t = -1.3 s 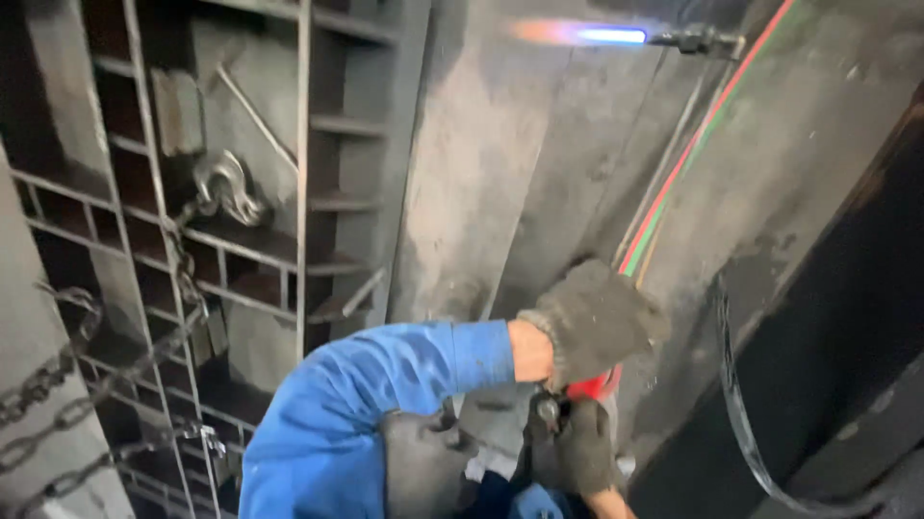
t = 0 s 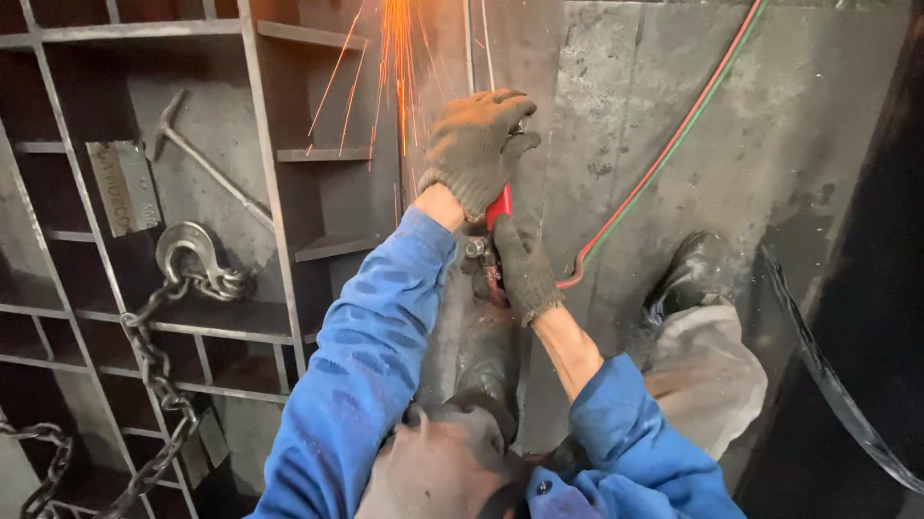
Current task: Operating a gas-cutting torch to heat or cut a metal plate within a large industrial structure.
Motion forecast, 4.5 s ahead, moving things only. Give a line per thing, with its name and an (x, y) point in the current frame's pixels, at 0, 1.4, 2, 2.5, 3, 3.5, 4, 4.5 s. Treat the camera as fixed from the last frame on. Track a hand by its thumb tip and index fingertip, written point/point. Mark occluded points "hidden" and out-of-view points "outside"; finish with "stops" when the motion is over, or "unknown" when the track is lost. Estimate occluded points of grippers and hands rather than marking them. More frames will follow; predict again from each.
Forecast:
right hand: (501, 221)/(488, 249) (498, 217)/(467, 233) (498, 214)/(488, 245) (497, 212)/(485, 243) (496, 213)/(475, 233) (498, 210)/(467, 228) (492, 213)/(476, 238) (493, 213)/(472, 235)

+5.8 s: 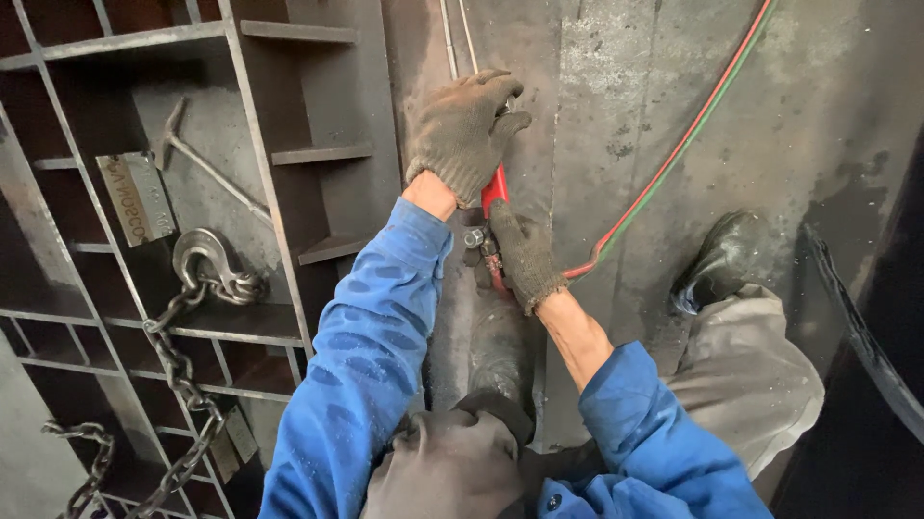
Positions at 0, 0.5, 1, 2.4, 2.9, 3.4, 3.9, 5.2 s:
left hand: (528, 122)/(515, 90) (529, 121)/(514, 90) (529, 123)/(514, 93) (532, 129)/(514, 100) (531, 130)/(513, 103) (531, 132)/(515, 106) (533, 135)/(515, 107) (533, 143)/(516, 112)

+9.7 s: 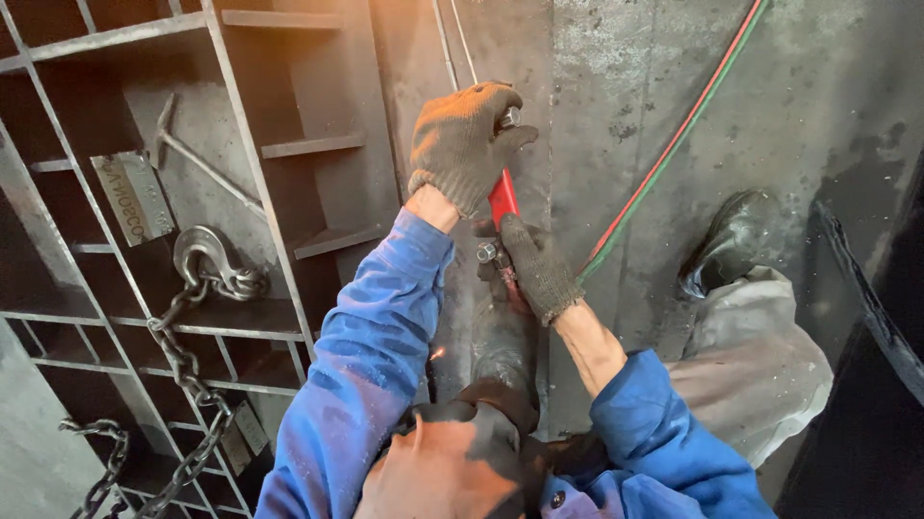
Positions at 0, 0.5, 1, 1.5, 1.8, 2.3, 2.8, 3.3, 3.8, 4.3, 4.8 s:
left hand: (532, 137)/(513, 104) (532, 138)/(512, 108) (531, 142)/(512, 111) (532, 146)/(511, 116) (532, 147)/(510, 120) (533, 150)/(509, 120) (533, 151)/(511, 119) (532, 151)/(511, 124) stops

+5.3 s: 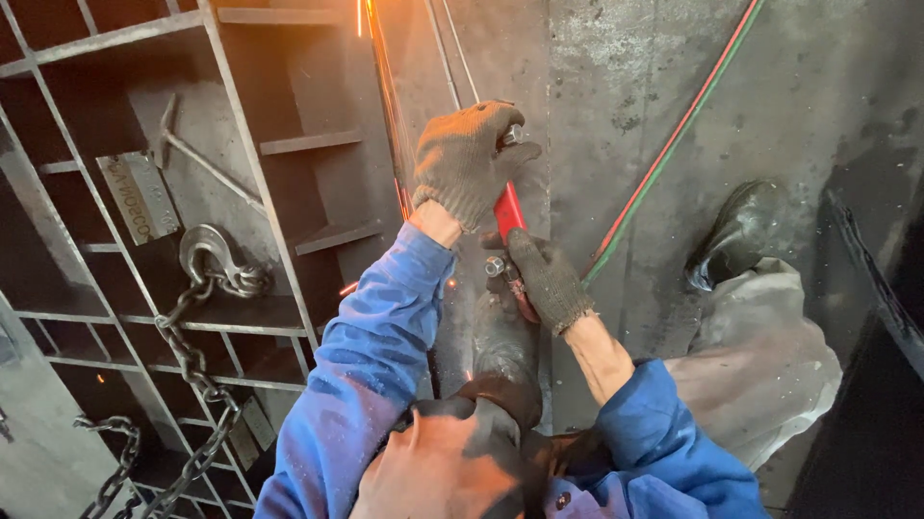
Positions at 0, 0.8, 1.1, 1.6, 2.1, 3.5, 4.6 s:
gas cutting torch with red handle: (508, 206) (508, 209) (508, 209) (508, 212) (507, 213) (507, 219) (614, 325)
left hand: (535, 154)/(516, 125) (534, 158)/(514, 131) (534, 160)/(513, 131) (534, 161)/(513, 133) (534, 163)/(513, 132) (536, 171)/(512, 137) (628, 255)/(635, 218)
right hand: (513, 232)/(486, 244) (513, 235)/(487, 247) (514, 237)/(488, 248) (513, 237)/(487, 250) (513, 238)/(487, 251) (513, 246)/(487, 258) (613, 338)/(590, 343)

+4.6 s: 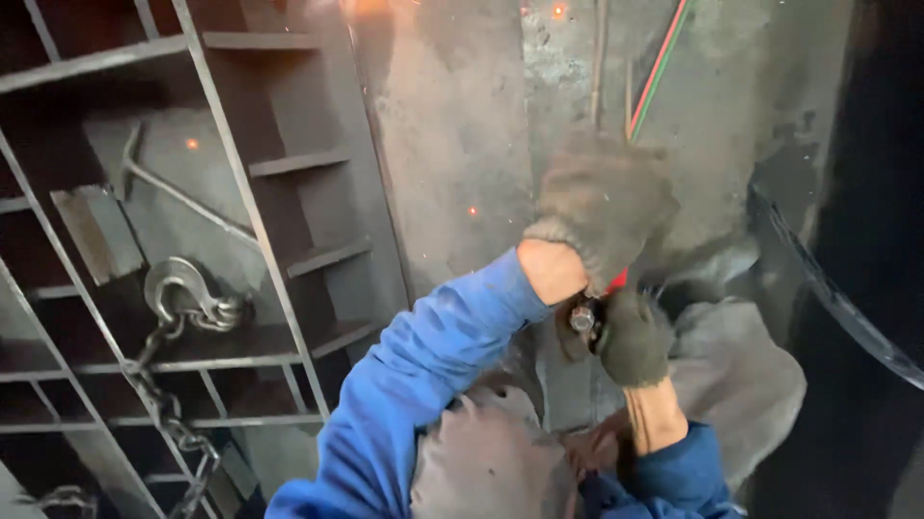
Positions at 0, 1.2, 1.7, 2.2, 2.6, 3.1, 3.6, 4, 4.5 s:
gas cutting torch with red handle: (615, 277) (665, 424) (659, 388) (633, 391) (628, 394) (625, 387) (623, 379) (623, 376) (620, 367)
left hand: (639, 206)/(649, 169) (683, 368)/(683, 370) (687, 361)/(685, 337) (671, 362)/(681, 343) (675, 374)/(672, 352) (669, 361)/(657, 338) (668, 351)/(654, 326) (667, 347)/(655, 322) (665, 338)/(651, 313)
right hand: (607, 290)/(583, 296) (678, 378)/(656, 407) (653, 378)/(634, 399) (636, 392)/(612, 409) (629, 398)/(592, 397) (625, 397)/(582, 389) (623, 389)/(582, 383) (625, 388)/(583, 384) (623, 379)/(583, 373)

